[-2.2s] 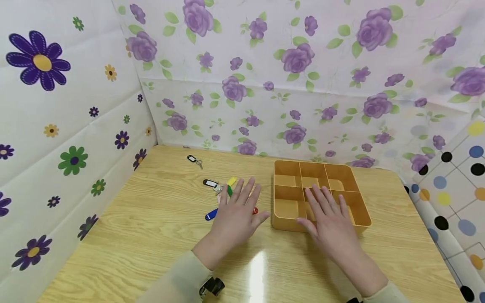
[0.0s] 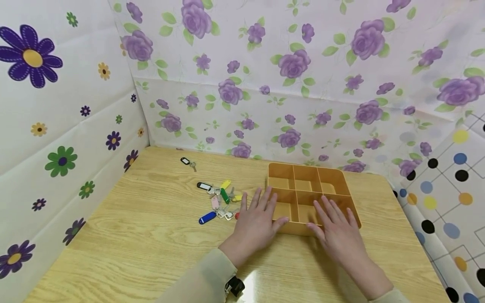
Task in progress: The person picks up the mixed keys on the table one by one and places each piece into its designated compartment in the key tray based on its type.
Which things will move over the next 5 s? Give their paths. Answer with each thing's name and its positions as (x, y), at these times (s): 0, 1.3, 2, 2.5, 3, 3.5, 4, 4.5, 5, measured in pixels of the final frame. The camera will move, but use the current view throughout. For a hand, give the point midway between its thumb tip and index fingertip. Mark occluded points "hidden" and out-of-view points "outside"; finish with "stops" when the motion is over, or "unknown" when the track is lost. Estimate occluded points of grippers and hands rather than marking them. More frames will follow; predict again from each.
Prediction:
orange compartment tray: (310, 196) (291, 188) stops
left hand: (278, 204) (259, 190) (257, 189) (238, 190) (219, 197) (207, 208) (204, 217) stops
right hand: (306, 211) (299, 200) (308, 198) stops

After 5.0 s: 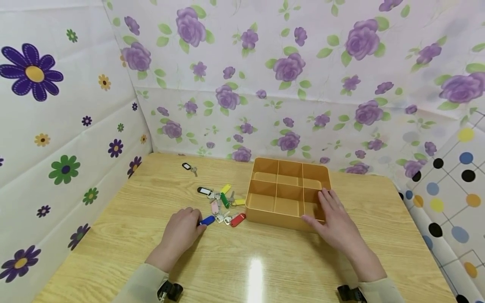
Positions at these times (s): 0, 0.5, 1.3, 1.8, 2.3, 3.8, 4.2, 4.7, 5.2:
key with blue tag: (211, 220) (210, 220) (212, 207) (218, 196) (229, 186) (251, 168) (255, 164) (260, 160) (264, 156)
left hand: (202, 224) (200, 226) (205, 212) (211, 202) (222, 192) (244, 174) (248, 168) (253, 165) (256, 162)

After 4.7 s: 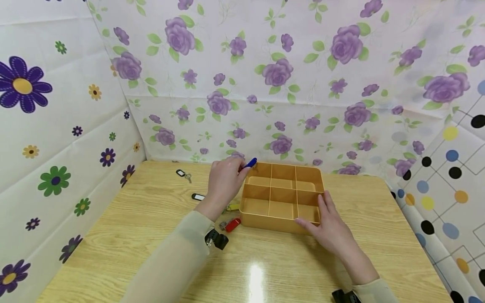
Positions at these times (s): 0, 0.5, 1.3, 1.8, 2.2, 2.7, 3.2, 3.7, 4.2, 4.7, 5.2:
key with blue tag: (252, 163) (256, 160) (257, 158) (257, 160) (258, 165) (259, 170) (258, 173) hidden hidden hidden hidden

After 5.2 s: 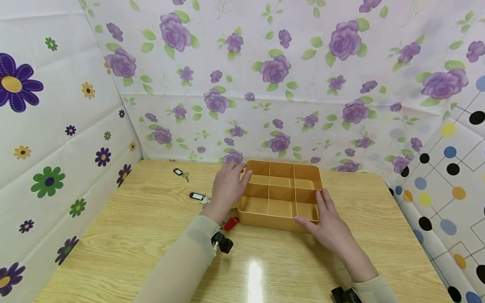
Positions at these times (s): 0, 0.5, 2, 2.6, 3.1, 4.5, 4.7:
left hand: (247, 168) (246, 168) (237, 178) (230, 180) (223, 180) (203, 181) (200, 182)

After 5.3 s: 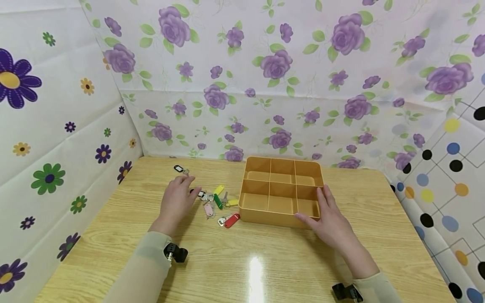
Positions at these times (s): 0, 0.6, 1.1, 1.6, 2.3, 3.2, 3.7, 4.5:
left hand: (196, 182) (197, 187) (198, 190) (197, 191) (194, 193) (192, 198) (192, 195) (197, 186)

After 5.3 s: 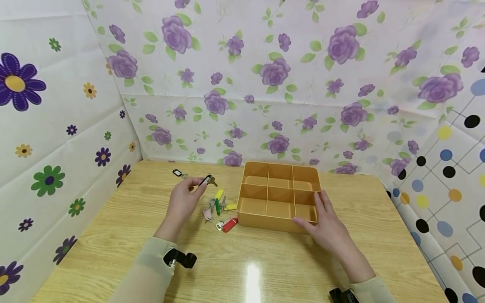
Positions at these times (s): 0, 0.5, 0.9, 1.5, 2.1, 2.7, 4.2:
key with long black tag: (208, 179) (215, 177) (221, 175) (235, 174) (250, 172) (259, 169) (268, 159)
left hand: (204, 184) (211, 182) (218, 181) (231, 179) (245, 178) (253, 174) (262, 164)

